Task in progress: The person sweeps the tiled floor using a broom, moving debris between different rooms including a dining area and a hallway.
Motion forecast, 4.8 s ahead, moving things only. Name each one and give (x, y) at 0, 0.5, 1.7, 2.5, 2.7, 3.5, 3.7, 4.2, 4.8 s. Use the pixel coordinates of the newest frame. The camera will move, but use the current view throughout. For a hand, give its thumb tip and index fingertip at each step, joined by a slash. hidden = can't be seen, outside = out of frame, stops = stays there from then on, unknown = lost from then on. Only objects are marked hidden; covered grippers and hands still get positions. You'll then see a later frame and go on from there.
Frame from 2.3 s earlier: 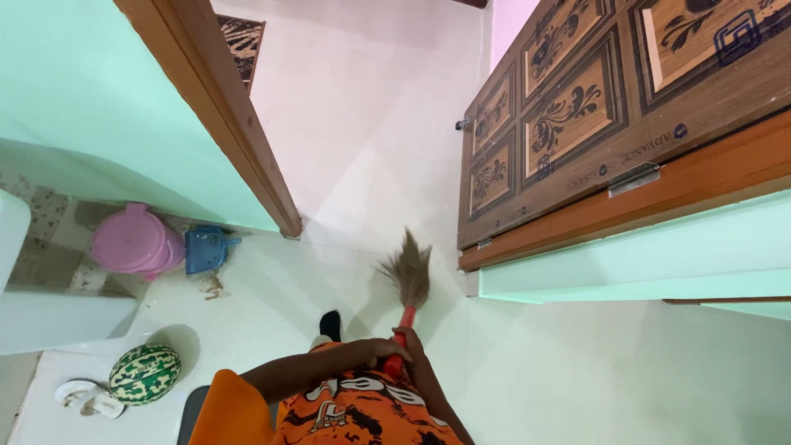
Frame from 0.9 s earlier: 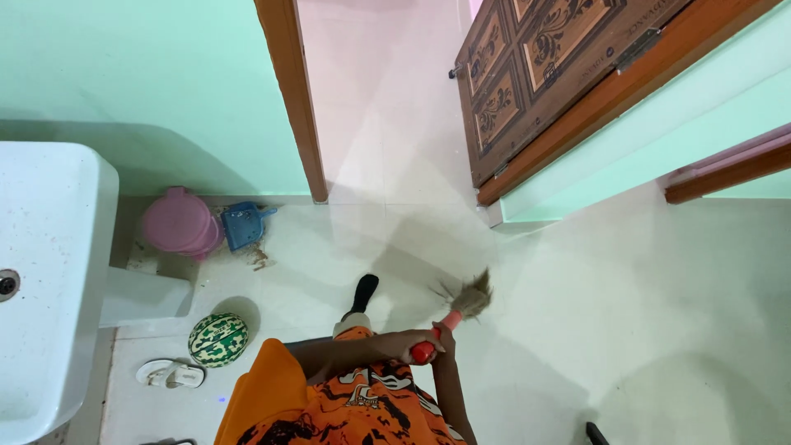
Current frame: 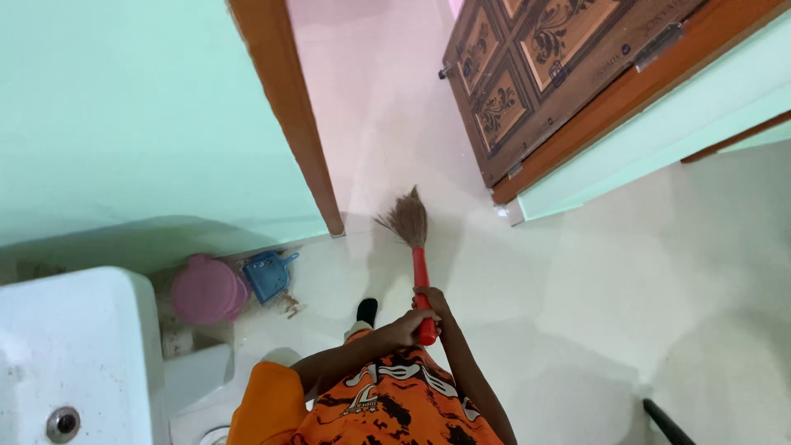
grass broom with red handle: (419, 257) (486, 293) (620, 310) (682, 321) (716, 316) (756, 377) outside outside outside
left hand: (439, 316)/(439, 318) (447, 322)/(451, 317) (566, 327)/(562, 328) (648, 313)/(643, 314) (659, 315)/(653, 317) (734, 372)/(727, 374) (749, 374)/(743, 375) (777, 371)/(768, 372) outside
right hand: (413, 285)/(413, 290) (455, 298)/(454, 306) (576, 304)/(572, 313) (653, 300)/(642, 313) (677, 299)/(666, 310) (724, 352)/(708, 365) (758, 359)/(747, 371) (771, 343)/(757, 347) outside

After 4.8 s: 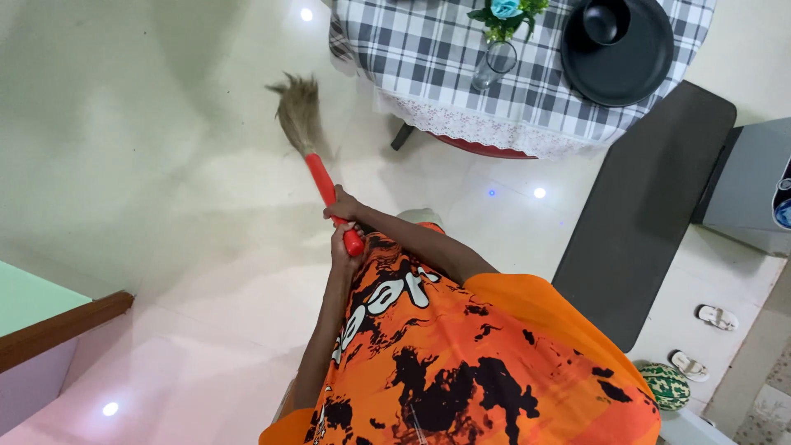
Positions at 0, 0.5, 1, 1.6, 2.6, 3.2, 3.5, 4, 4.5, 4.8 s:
grass broom with red handle: (314, 163) (226, 205) (260, 114) (131, 78) outside outside outside outside outside outside
left hand: (350, 222)/(351, 220) (298, 234)/(299, 230) (296, 145)/(300, 147) (230, 104)/(234, 105) (113, 23)/(121, 27) outside outside outside outside outside
right hand: (323, 215)/(331, 194) (274, 246)/(271, 226) (277, 159)/(290, 141) (200, 115)/(194, 98) (85, 14)/outside outside outside outside outside outside

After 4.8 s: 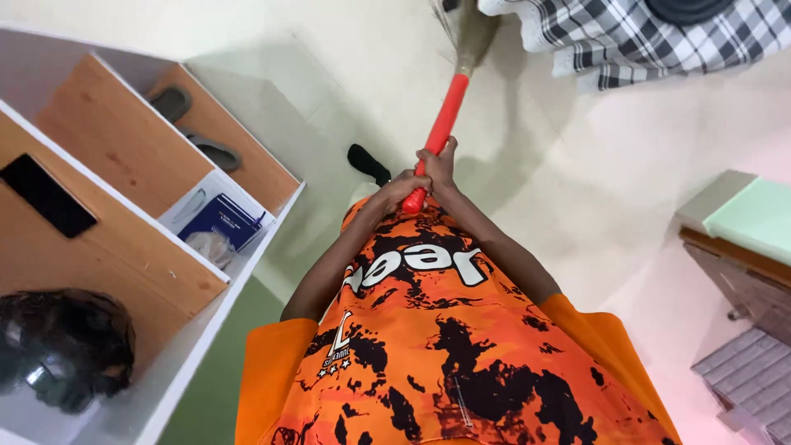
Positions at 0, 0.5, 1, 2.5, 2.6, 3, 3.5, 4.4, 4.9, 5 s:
grass broom with red handle: (459, 84) (511, 161) (365, 44) outside outside outside outside outside outside outside
left hand: (430, 185)/(429, 187) (472, 195)/(469, 198) (401, 127)/(402, 127) outside/(264, 0) outside outside outside outside outside outside
right hand: (420, 152)/(442, 135) (473, 170)/(484, 176) (370, 117)/(377, 84) outside outside outside outside outside outside outside

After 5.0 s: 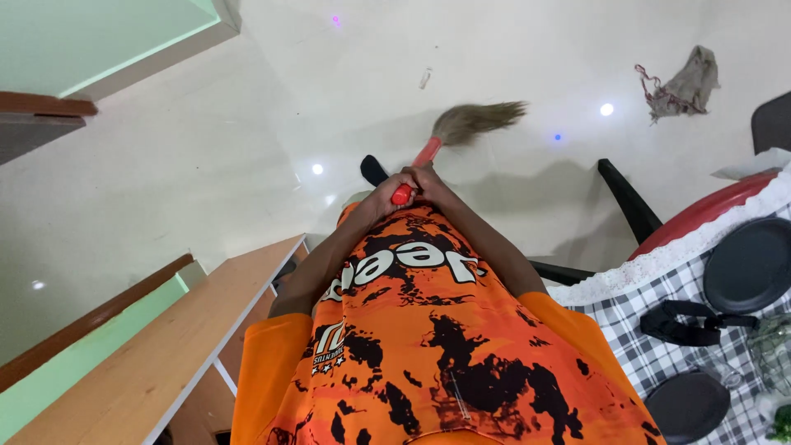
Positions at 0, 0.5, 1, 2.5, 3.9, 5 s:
grass broom with red handle: (435, 143) (333, 58) (271, 123) outside outside outside
left hand: (413, 183)/(414, 181) (365, 159)/(370, 157) (356, 158)/(380, 153) outside outside outside
right hand: (398, 174)/(407, 157) (342, 143)/(352, 108) (350, 162)/(333, 132) (364, 6)/outside outside outside

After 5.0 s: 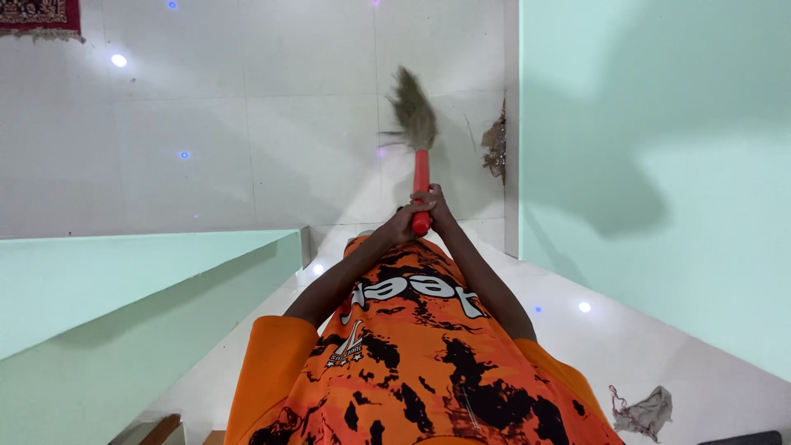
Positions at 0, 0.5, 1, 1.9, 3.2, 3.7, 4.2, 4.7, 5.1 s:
grass broom with red handle: (421, 155) (357, 80) (257, 142) outside outside outside outside outside (413, 83)
left hand: (430, 204)/(431, 208) (400, 158)/(394, 156) (345, 103)/(353, 121) (375, 46)/(378, 68) outside outside outside (313, 34)/(318, 38) (313, 96)/(315, 104)
right hand: (412, 194)/(425, 185) (374, 154)/(382, 133) (316, 130)/(314, 132) (357, 45)/(384, 42) outside outside outside outside (344, 80)/(366, 101)

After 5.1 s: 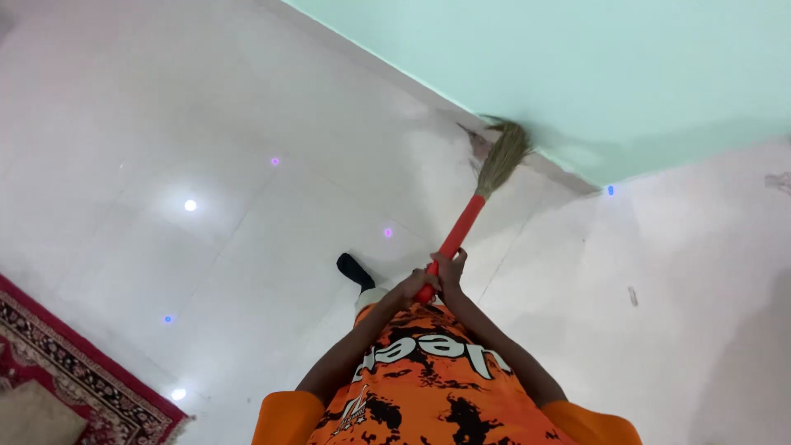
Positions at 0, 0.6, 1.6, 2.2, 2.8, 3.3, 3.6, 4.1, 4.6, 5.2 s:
grass broom with red handle: (476, 204) (448, 254) (285, 256) (359, 254) (501, 319) (503, 300) (568, 292) (578, 360) (611, 317) (724, 389)
left hand: (437, 286)/(438, 287) (430, 301)/(428, 302) (332, 307)/(336, 306) (363, 323)/(367, 322) (449, 337)/(447, 339) (482, 346)/(479, 347) (507, 345)/(505, 344) (544, 350)/(537, 350) (599, 330)/(593, 332) (655, 416)/(645, 412)
right hand: (435, 254)/(453, 246) (418, 277)/(422, 281) (304, 298)/(312, 283) (345, 293)/(360, 283) (457, 313)/(467, 322) (471, 311)/(482, 309) (517, 311)/(533, 310) (555, 333)/(546, 338) (576, 301)/(572, 307) (668, 388)/(671, 393)

